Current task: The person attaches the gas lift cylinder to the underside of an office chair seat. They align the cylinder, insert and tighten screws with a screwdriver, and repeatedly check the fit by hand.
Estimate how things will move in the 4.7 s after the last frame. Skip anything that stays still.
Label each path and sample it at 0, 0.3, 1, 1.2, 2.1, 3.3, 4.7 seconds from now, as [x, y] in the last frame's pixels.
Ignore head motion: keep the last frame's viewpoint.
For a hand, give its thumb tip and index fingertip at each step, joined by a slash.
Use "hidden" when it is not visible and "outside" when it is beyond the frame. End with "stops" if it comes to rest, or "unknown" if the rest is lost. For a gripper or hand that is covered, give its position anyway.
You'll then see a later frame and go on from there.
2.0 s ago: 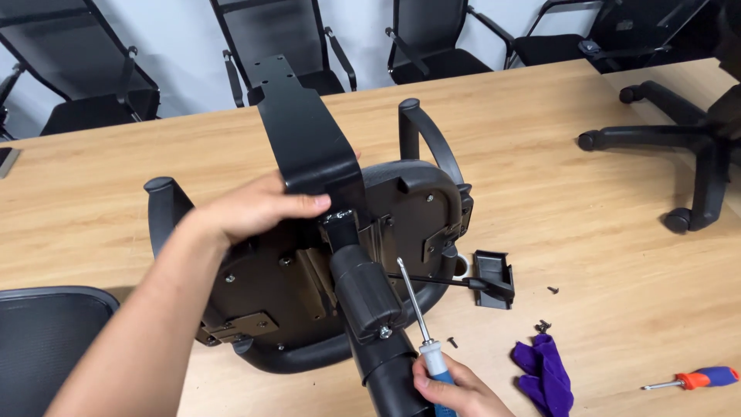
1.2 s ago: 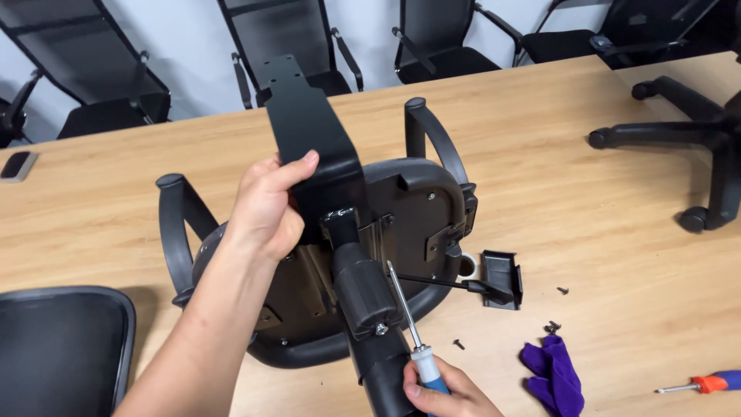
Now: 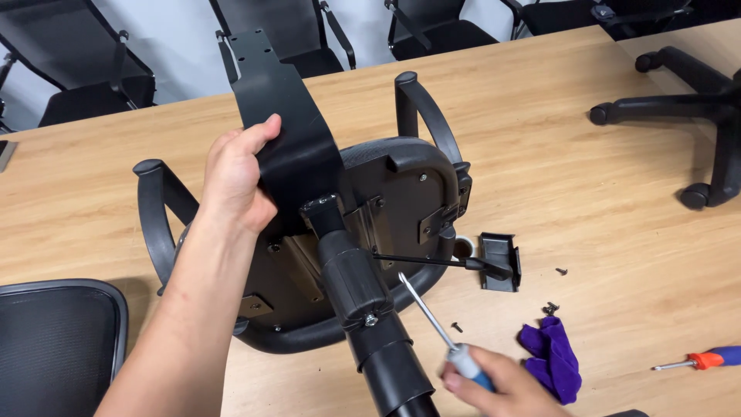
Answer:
blue and grey screwdriver: [455, 350] [538, 355] [491, 321] stops
small black screw: [456, 328] [456, 328] [456, 328] [456, 328] hidden [389, 269] hidden
left hand: [274, 117]/[285, 118] [271, 114]/[288, 119] [270, 113]/[290, 120] [272, 118]/[291, 125] [274, 148]/[286, 128] [277, 140]/[287, 126] [280, 139]/[286, 129]
right hand: [450, 380]/[450, 379] [553, 379]/[555, 373] [419, 307]/[415, 315] [390, 302]/[353, 341] [458, 346]/[446, 320] [397, 278]/[395, 270] [389, 267]/[388, 281]

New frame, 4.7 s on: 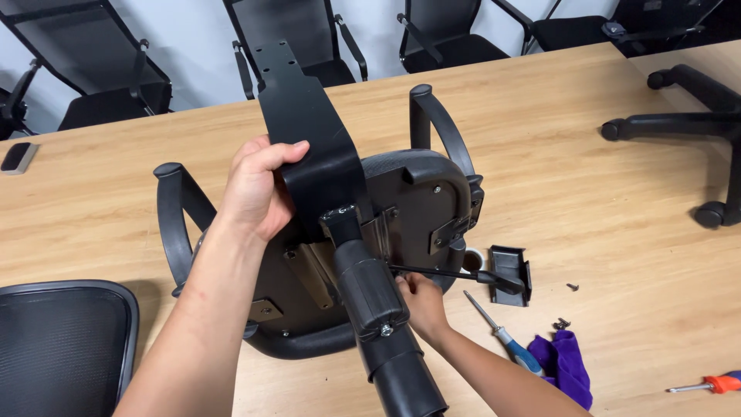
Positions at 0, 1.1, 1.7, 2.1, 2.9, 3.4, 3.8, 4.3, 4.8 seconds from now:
left hand: [302, 146]/[307, 136] [303, 144]/[308, 135] [302, 145]/[309, 137] [304, 145]/[309, 137] [304, 147]/[311, 138] [302, 147]/[307, 139] [304, 150]/[311, 140] [307, 148]/[307, 141] [297, 194]/[282, 169]
right hand: [400, 275]/[398, 289] [407, 273]/[398, 281] [408, 271]/[404, 286] [409, 272]/[400, 282] [402, 273]/[408, 278] [401, 274]/[399, 286] [406, 275]/[400, 287] [403, 274]/[392, 281] [421, 295]/[399, 318]

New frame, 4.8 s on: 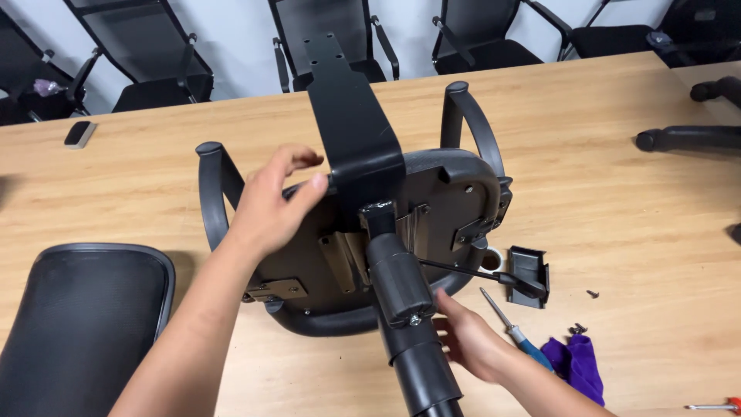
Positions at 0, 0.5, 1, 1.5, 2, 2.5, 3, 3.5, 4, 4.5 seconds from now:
black office chair seat with armrests and gas lift: [370, 243] [369, 247] [361, 258] [365, 258] [362, 249] [362, 239] [366, 233] [359, 252] [355, 257] [361, 255]
left hand: [325, 181]/[312, 157] [326, 259]/[314, 189] [319, 252]/[302, 183] [325, 254]/[302, 180] [320, 245]/[298, 180] stops
right hand: [437, 291]/[413, 312] [418, 400]/[421, 386] [406, 388]/[418, 384] [408, 389]/[410, 389] [421, 406]/[399, 385] [516, 345]/[510, 328] [596, 297]/[592, 288] [549, 240]/[543, 246] [340, 336]/[339, 330] [334, 268]/[316, 256]

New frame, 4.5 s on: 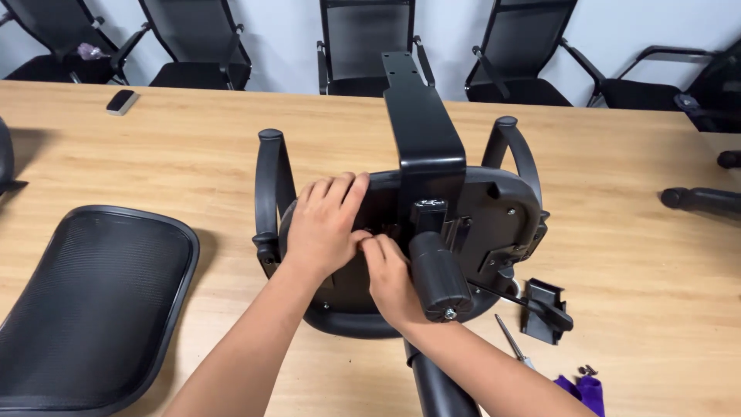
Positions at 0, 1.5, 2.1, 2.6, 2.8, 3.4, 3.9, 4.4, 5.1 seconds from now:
black office chair seat with armrests and gas lift: [405, 250] [384, 247] [394, 247] stops
small black screw: hidden [311, 296] hidden hidden hidden hidden [360, 295] [364, 294] [361, 289]
right hand: [373, 259]/[360, 245] [349, 306]/[345, 292] [467, 338]/[444, 353] [452, 348]/[416, 362] [454, 350]/[414, 361] [395, 341]/[390, 335] [364, 308]/[363, 308] [366, 304]/[366, 305] [365, 293]/[359, 297]

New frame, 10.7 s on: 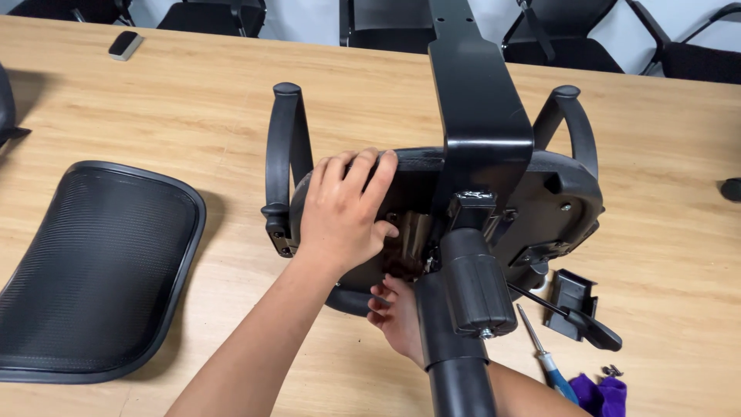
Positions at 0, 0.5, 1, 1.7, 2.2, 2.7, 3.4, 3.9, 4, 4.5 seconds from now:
black office chair seat with armrests and gas lift: [440, 234] [441, 232] [438, 232] [438, 232] [437, 232] [438, 232] [438, 233] [442, 221] [431, 217] [437, 219]
right hand: [393, 277]/[383, 284] [394, 277]/[384, 284] [394, 277]/[381, 284] [392, 279]/[382, 284] [393, 278]/[381, 285] [390, 279]/[383, 285] [391, 279]/[383, 284] [461, 295]/[449, 293] [501, 308]/[496, 303] [602, 361]/[610, 357]

